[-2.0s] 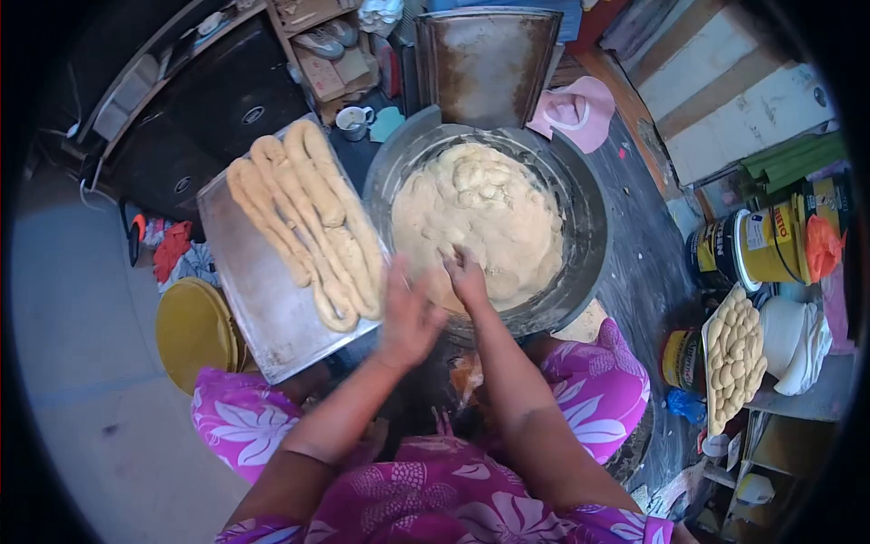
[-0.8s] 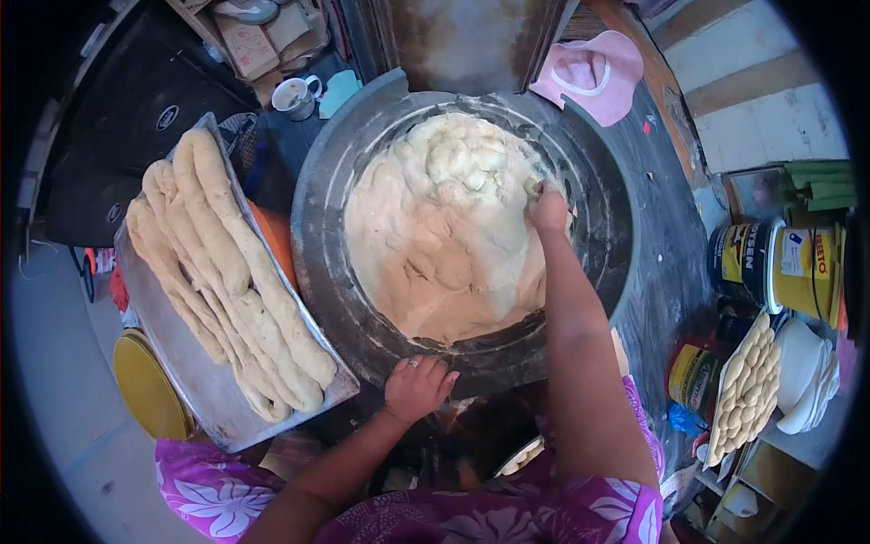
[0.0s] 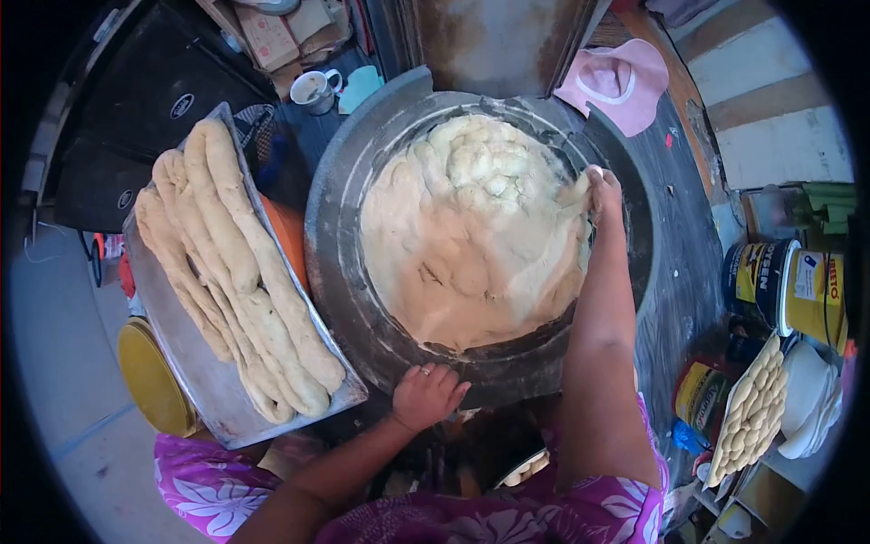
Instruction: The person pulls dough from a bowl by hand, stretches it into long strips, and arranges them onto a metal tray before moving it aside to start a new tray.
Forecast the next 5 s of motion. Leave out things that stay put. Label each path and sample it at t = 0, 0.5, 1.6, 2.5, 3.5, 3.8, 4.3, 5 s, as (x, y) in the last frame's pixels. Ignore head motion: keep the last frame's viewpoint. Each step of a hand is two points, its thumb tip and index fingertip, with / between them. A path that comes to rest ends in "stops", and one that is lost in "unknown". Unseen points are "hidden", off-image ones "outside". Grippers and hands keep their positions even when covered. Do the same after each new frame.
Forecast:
long dough strip: (582, 190) (587, 254) (478, 309) (471, 317) (522, 308) (524, 283) (552, 212) (553, 222)
left hand: (466, 385)/(450, 385) (463, 387)/(449, 383) (462, 328)/(475, 328) (489, 311)/(486, 315) (412, 439)/(400, 404) (430, 388)/(425, 373) (515, 301)/(488, 261) (411, 285)/(407, 258)
right hand: (588, 165)/(585, 170) (581, 252)/(585, 248) (521, 301)/(527, 290) (476, 321)/(475, 295) (674, 240)/(662, 233) (642, 230)/(633, 228) (743, 311)/(700, 250) (693, 220)/(688, 211)

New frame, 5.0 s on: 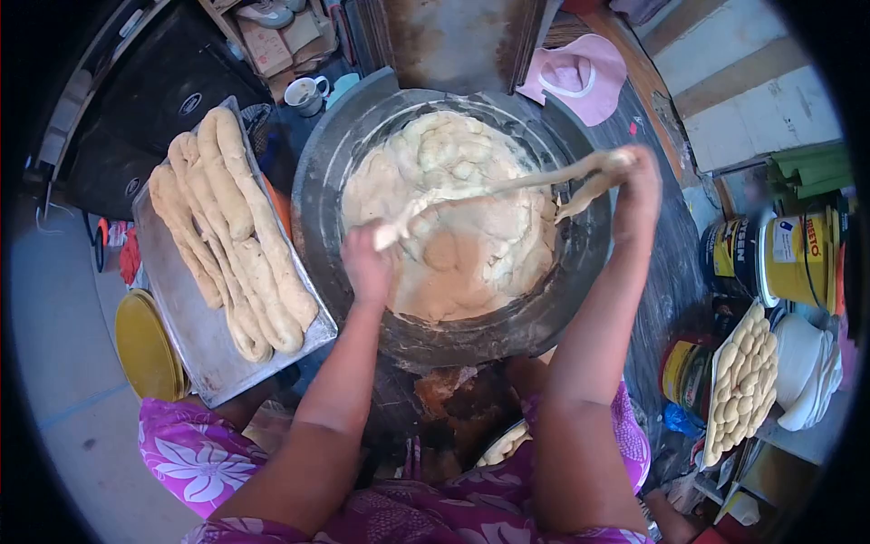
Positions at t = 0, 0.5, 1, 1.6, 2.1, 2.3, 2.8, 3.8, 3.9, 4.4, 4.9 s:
long dough strip: (503, 186) (456, 199) (450, 204) (464, 204) (441, 247) (426, 246) (464, 278) (435, 273) (474, 267) (260, 190) (124, 358)
left hand: (381, 246)/(377, 222) (385, 289)/(372, 265) (387, 279)/(381, 264) (403, 290)/(401, 271) (429, 271)/(423, 255) (396, 261)/(390, 251) (447, 298)/(448, 282) (455, 297)/(456, 282) (476, 292)/(480, 269) unknown
right hand: (620, 160)/(617, 155) (411, 318)/(447, 309) (420, 286)/(417, 289) (526, 205)/(526, 201) (449, 300)/(452, 289) (440, 260)/(460, 241) (526, 256)/(529, 240) (449, 311)/(449, 284) (431, 311)/(433, 274) (333, 330)/(357, 268) (193, 332)/(197, 316)

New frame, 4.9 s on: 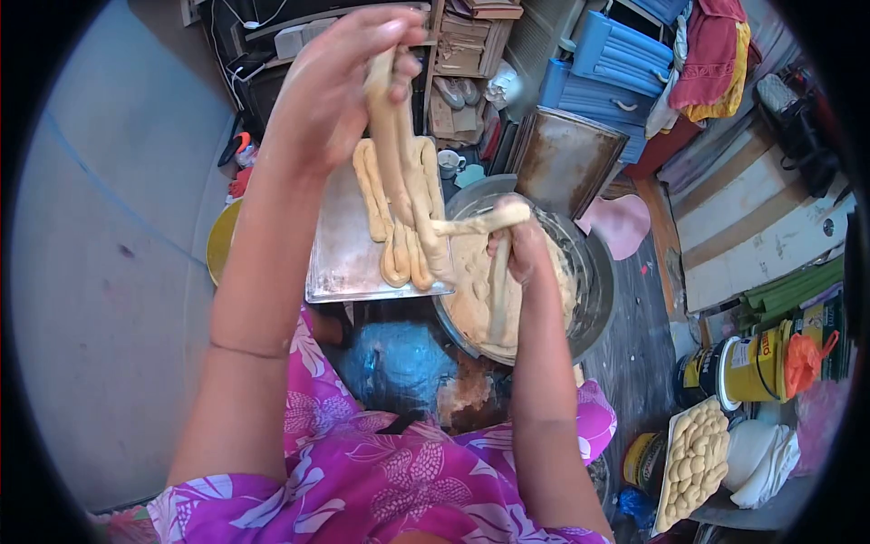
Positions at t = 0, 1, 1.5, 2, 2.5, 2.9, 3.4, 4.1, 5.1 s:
long dough strip: (415, 197) (277, 185) (313, 183) (333, 185) (346, 196) (346, 207) (353, 207) (358, 197) (373, 210)
left hand: (390, 28)/(421, 14) (227, 83)/(240, 53) (317, 101)/(335, 78) (335, 90)/(344, 99) (320, 159)/(322, 158) (340, 243)/(334, 227) (359, 224)/(349, 217) (379, 250)/(358, 231) (388, 142)/(379, 127)
right hand: (505, 207)/(495, 207) (340, 279)/(353, 262) (357, 294)/(355, 275) (360, 185)/(377, 161) (346, 138)/(352, 139) (337, 151)/(349, 137) (333, 170)/(331, 150) (423, 244)/(449, 229) (400, 179)/(427, 160)

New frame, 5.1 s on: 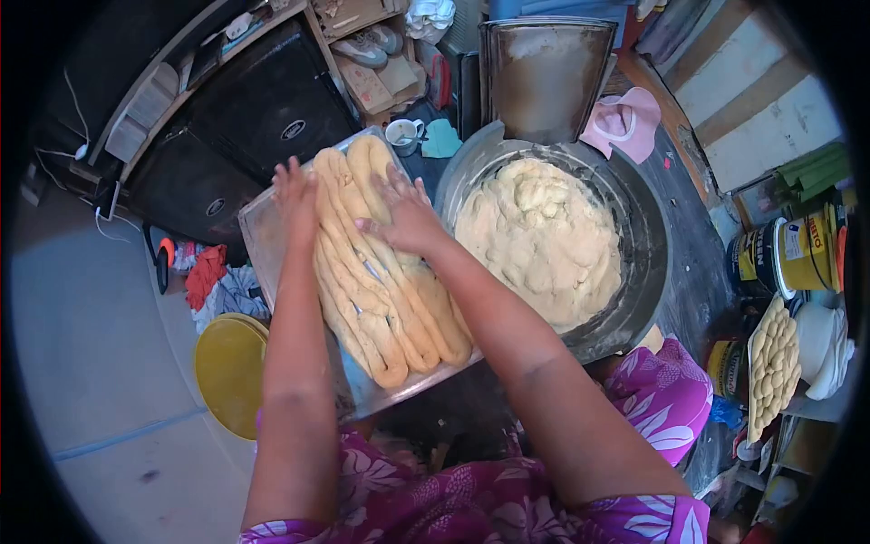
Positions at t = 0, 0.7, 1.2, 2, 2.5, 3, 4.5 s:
thick piece of dough: hidden hidden hidden (595, 224) (599, 224) (627, 193) (529, 266)
left hand: (313, 176)/(291, 159) (487, 214)/(451, 178) (553, 341)/(543, 325) (549, 348)/(538, 345) stops
right hand: (358, 228)/(380, 173) (508, 262)/(524, 248) (592, 257)/(597, 247) (590, 218)/(590, 216) (611, 218)/(610, 215) (644, 190)/(635, 181) (564, 267)/(579, 253)

